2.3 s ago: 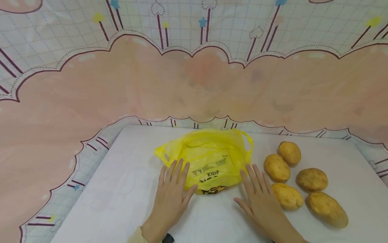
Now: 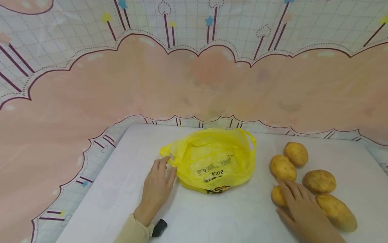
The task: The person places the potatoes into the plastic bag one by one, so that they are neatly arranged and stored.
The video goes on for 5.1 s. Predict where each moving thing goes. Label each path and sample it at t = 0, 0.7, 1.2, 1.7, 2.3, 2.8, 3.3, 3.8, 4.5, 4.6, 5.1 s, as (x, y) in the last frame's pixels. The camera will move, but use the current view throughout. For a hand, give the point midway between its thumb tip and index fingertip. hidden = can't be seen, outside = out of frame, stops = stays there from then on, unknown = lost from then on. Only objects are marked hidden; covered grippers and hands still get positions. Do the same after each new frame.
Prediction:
yellow oval potato: (283, 196) (281, 194) (279, 194) (279, 190) (269, 182) (261, 177) (250, 175) (244, 172) (232, 169) (230, 168) (218, 165)
left hand: (170, 163) (174, 167) (174, 168) stops
right hand: (272, 195) (275, 197) (274, 197) (275, 192) (266, 183) (253, 178) (245, 175) (236, 173) (223, 169) (221, 169) (210, 165)

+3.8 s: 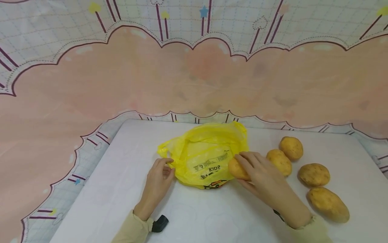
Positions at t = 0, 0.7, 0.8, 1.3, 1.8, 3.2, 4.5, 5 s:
yellow oval potato: (239, 169) (227, 166) (224, 165) (213, 161) (205, 159) (197, 163) stops
right hand: (232, 169) (219, 166) (217, 165) (206, 161) (197, 160) (189, 164) (195, 158) (206, 156)

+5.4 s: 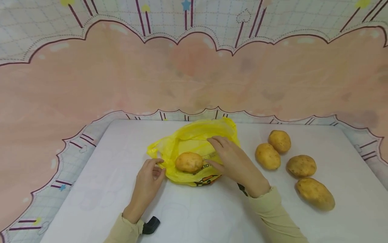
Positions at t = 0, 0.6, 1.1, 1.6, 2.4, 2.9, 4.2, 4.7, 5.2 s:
plump yellow potato: (268, 157) (268, 157) (268, 157) (268, 157) (268, 157) (262, 156) (261, 152) (257, 149) (249, 148)
right hand: (204, 151) (215, 151) (227, 149) (238, 146) (251, 146) (257, 149) (255, 149) (251, 147) (246, 147)

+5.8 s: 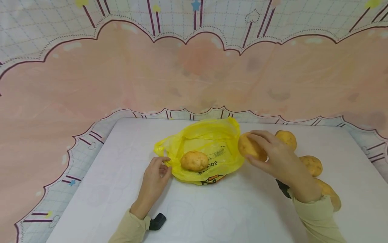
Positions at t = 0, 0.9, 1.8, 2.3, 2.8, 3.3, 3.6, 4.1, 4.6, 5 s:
plump yellow potato: (251, 147) (233, 150) (215, 150) (207, 148) (204, 144) (199, 140) (197, 139) (193, 138) (191, 140) (191, 140)
right hand: (243, 147) (224, 150) (207, 150) (198, 148) (196, 144) (191, 140) (188, 138) (185, 137) stops

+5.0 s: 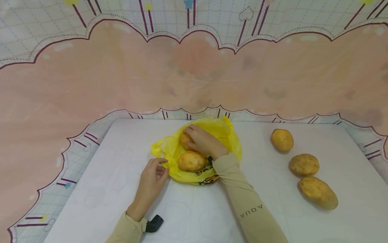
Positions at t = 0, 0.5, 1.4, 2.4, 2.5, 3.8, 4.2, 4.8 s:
right hand: (180, 138) (180, 138) (190, 135) (209, 133) (211, 133) (237, 132) (243, 130) (253, 130)

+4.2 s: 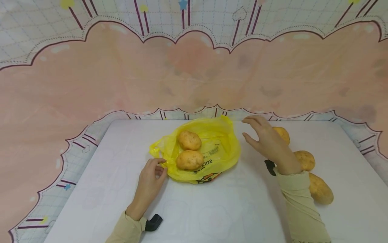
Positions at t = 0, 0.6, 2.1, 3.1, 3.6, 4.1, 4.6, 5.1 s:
small round potato: (283, 135) (283, 135) (273, 136) (275, 134) (273, 131) (265, 128) (259, 122) (249, 123)
right hand: (239, 129) (249, 128) (265, 133) (269, 131) (266, 129) (259, 128) (253, 124) (242, 122)

